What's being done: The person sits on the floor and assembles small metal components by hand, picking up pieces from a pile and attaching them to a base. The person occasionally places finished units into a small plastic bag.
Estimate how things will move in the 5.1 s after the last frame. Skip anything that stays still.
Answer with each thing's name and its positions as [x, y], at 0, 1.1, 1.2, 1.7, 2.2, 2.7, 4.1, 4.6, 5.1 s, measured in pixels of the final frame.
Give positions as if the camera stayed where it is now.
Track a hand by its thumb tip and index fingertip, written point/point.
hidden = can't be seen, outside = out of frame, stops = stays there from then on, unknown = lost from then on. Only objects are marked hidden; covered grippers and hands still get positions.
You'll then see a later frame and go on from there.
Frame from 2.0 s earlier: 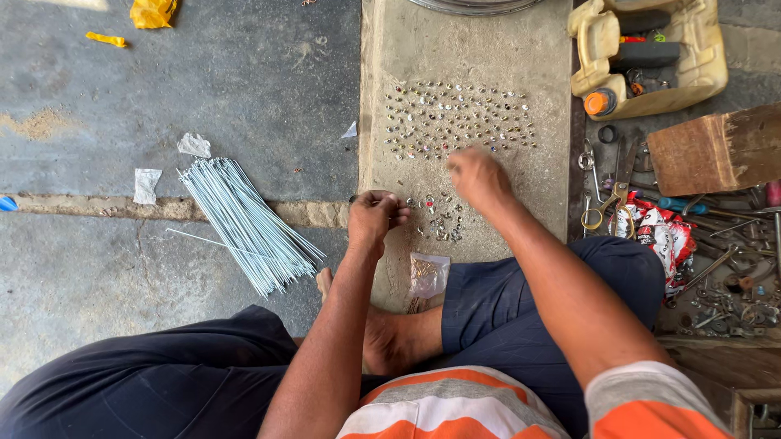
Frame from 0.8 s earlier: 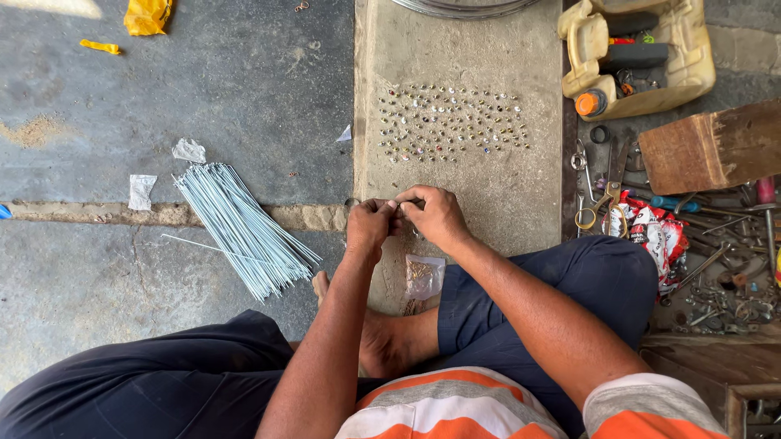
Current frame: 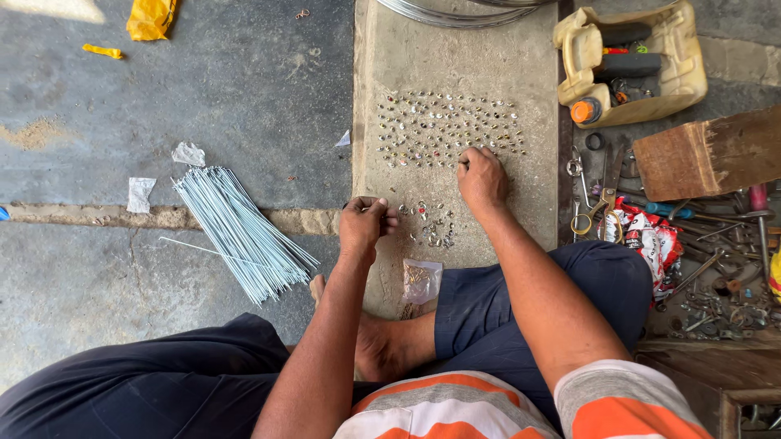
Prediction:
small metal component: hidden [391, 203] [390, 203] [479, 156] hidden hidden hidden hidden hidden
right hand: [461, 170]/[464, 165] [396, 205]/[396, 203] [395, 207]/[397, 202] [476, 160]/[477, 154] [460, 167]/[460, 161] [442, 207]/[444, 203] [473, 164]/[475, 161] [427, 207]/[420, 201] [417, 202]/[420, 199]

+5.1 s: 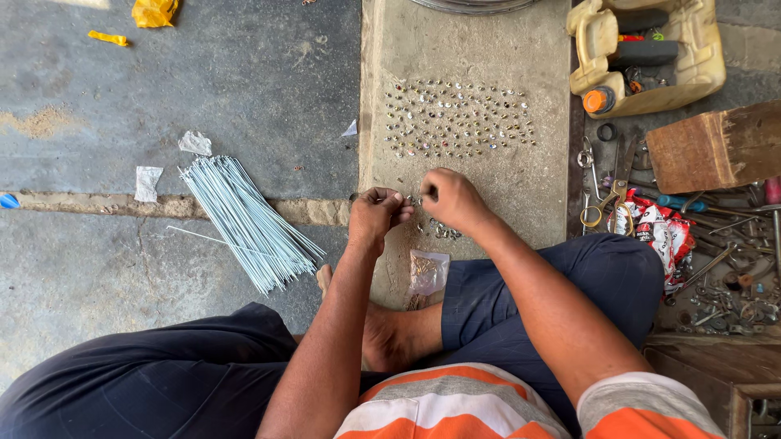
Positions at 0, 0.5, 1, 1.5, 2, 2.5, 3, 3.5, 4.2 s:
small metal component: [422, 198] [399, 194] [396, 195] [492, 153] hidden hidden hidden hidden hidden
small metal component: hidden hidden hidden hidden hidden hidden [405, 201] [401, 202] [397, 161]
left hand: [396, 194]/[397, 196] [395, 191]/[399, 195] [389, 191]/[398, 197] [390, 194]/[393, 196] [387, 193]/[387, 189] [401, 198]/[402, 198] [406, 202]/[404, 201] [404, 203]/[400, 195] [372, 200]/[383, 193]
right hand: [424, 196]/[427, 192] [405, 196]/[405, 191] [401, 200]/[405, 193] [494, 159]/[495, 154] [438, 198]/[435, 188] [430, 198]/[433, 192] [410, 203]/[412, 197] [407, 203]/[408, 197] [399, 165]/[401, 160]

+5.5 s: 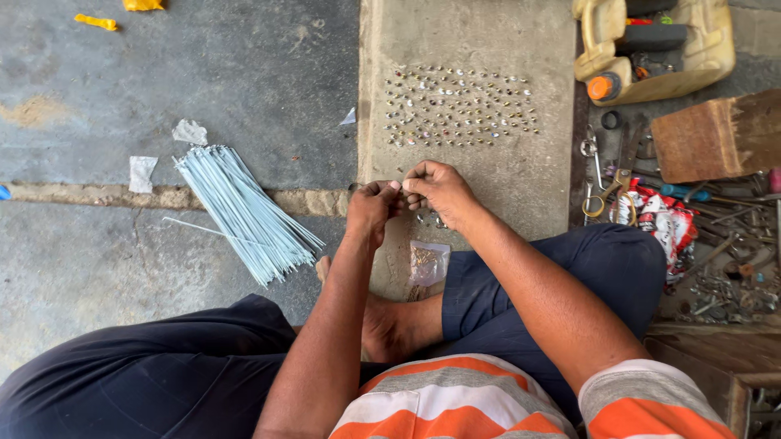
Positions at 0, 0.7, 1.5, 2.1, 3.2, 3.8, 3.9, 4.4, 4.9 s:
small metal component: [402, 187] [400, 189] [493, 141] hidden hidden hidden hidden hidden hidden
left hand: [395, 183]/[398, 187] [391, 184]/[402, 191] [388, 182]/[390, 190] [396, 191]/[398, 190] [401, 192]/[407, 191] [395, 189]/[396, 190] [402, 195]/[401, 193] [422, 208]/[421, 203] [422, 207]/[420, 202]
right hand: [407, 183]/[408, 183] [407, 194]/[410, 187] [493, 150]/[494, 141] [455, 198]/[457, 196] [505, 149]/[507, 146] [482, 161]/[489, 150] [459, 193]/[459, 186] [442, 203]/[441, 198] [431, 204]/[431, 198]

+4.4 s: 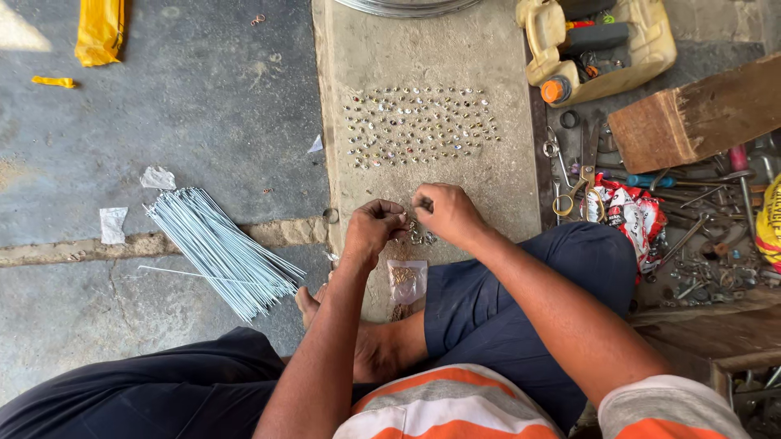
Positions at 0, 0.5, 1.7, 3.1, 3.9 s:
small metal component: [414, 209] [405, 213] [479, 149] hidden hidden
left hand: [402, 217]/[401, 212] [402, 216]/[400, 211] [376, 200]/[387, 205] [396, 205]/[397, 212] [391, 204]/[396, 212]
right hand: [421, 210]/[420, 205] [410, 212]/[409, 206] [480, 157]/[482, 152] [410, 200]/[409, 197] [400, 208]/[403, 204]

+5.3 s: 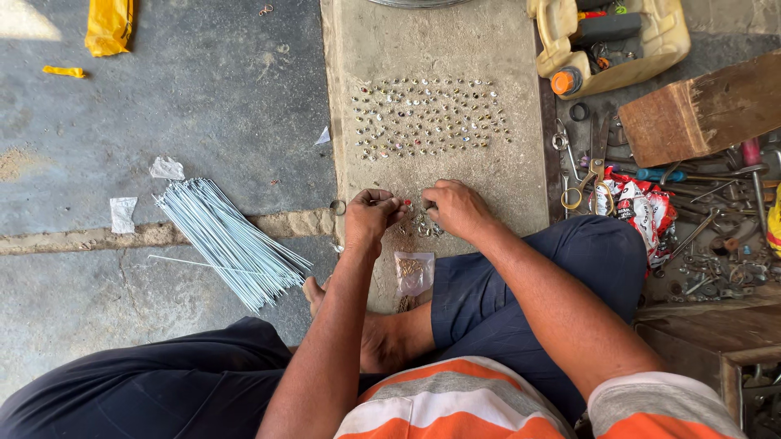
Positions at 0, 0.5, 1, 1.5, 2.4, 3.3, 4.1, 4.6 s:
small metal component: hidden [404, 203] [469, 155] [498, 140] hidden hidden hidden hidden
left hand: [392, 198]/[390, 196] [400, 201]/[401, 209] [393, 205]/[402, 198] [387, 195]/[389, 201] [402, 199]/[403, 208] [397, 204]/[405, 204] [379, 192]/[381, 196] [386, 198]/[384, 195]
right hand: [432, 214]/[432, 207] [408, 205]/[409, 202] [473, 158]/[470, 156] [495, 147]/[501, 134] [427, 208]/[425, 202] [419, 198]/[419, 191] [451, 184]/[450, 177] [425, 217]/[428, 206]

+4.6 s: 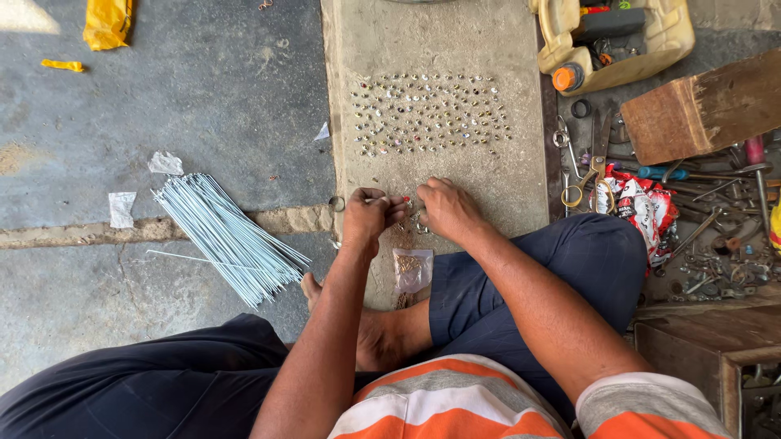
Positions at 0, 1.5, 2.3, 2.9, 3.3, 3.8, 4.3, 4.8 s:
left hand: [384, 196]/[382, 193] [357, 190]/[357, 176] [360, 176]/[358, 175] [372, 181]/[365, 178] [373, 182]/[366, 179] [377, 184]/[368, 181] [370, 182]/[367, 178] [377, 186]/[368, 177]
right hand: [424, 216]/[427, 204] [462, 160]/[466, 154] [401, 194]/[397, 187] [406, 186]/[405, 182] [405, 196]/[401, 192] [404, 199]/[394, 194] [399, 192]/[393, 183] [390, 182]/[392, 178]

